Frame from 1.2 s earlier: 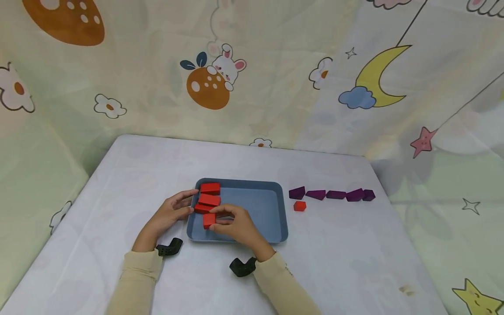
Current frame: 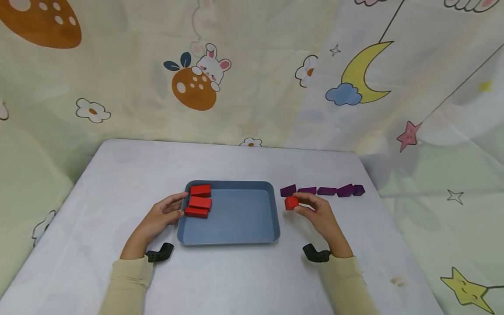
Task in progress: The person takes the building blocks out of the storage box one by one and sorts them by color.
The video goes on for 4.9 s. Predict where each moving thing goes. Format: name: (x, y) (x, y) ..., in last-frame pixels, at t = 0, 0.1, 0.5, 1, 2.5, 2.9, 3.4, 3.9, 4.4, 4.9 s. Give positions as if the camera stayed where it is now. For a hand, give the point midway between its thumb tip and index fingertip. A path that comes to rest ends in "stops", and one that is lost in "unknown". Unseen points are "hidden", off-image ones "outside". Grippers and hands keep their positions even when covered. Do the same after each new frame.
red hexagonal block: (292, 202) (298, 201) (308, 202) stops
red arch block: (200, 203) (200, 203) (200, 203) (200, 203) (200, 203) (200, 203) (199, 202) (212, 194) (244, 190) (291, 192)
right hand: (297, 202) (303, 201) (313, 201) (314, 204) (238, 193) (221, 199) (207, 204) (220, 195) (253, 191) (300, 191)

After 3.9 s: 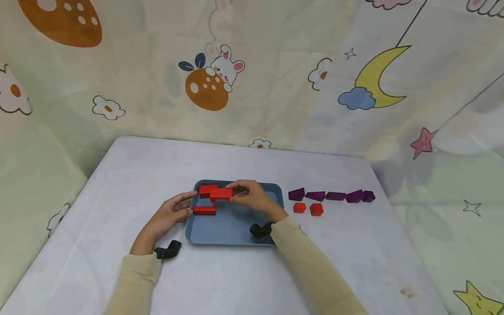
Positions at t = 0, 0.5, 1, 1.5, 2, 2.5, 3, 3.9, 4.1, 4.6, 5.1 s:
red arch block: (221, 194) (254, 191) (300, 195) (334, 202) (336, 208) stops
right hand: (229, 195) (262, 192) (310, 195) (342, 202) (346, 207) (349, 208) (333, 201) (258, 197) (244, 198) (216, 208) (211, 211)

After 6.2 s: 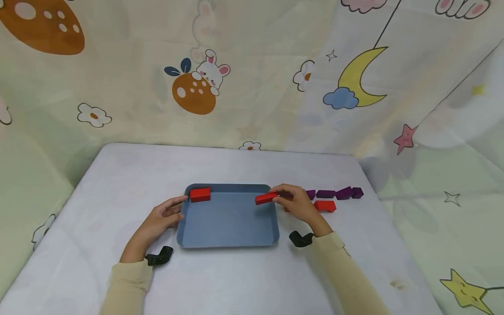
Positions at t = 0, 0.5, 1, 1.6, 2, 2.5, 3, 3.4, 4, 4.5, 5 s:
long thin red block: (266, 199) (310, 196) (345, 200) (346, 204) stops
right hand: (274, 197) (319, 195) (353, 198) (355, 204) (355, 199) (321, 190) (279, 187) (253, 188) (228, 193) (213, 194) (206, 197)

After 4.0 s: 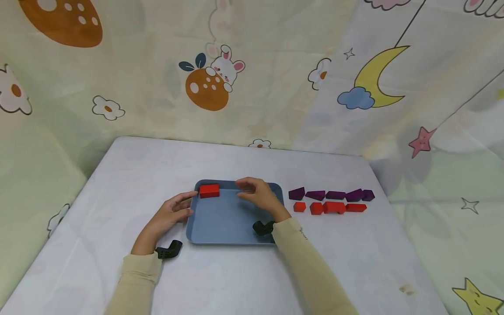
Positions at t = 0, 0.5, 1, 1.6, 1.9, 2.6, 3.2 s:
thick red rectangular block: (209, 191) (209, 191) (208, 191) (238, 191) (268, 192) (351, 199) (381, 202)
right hand: (238, 190) (223, 190) (216, 194) (244, 191) (276, 190) (360, 198) (391, 201)

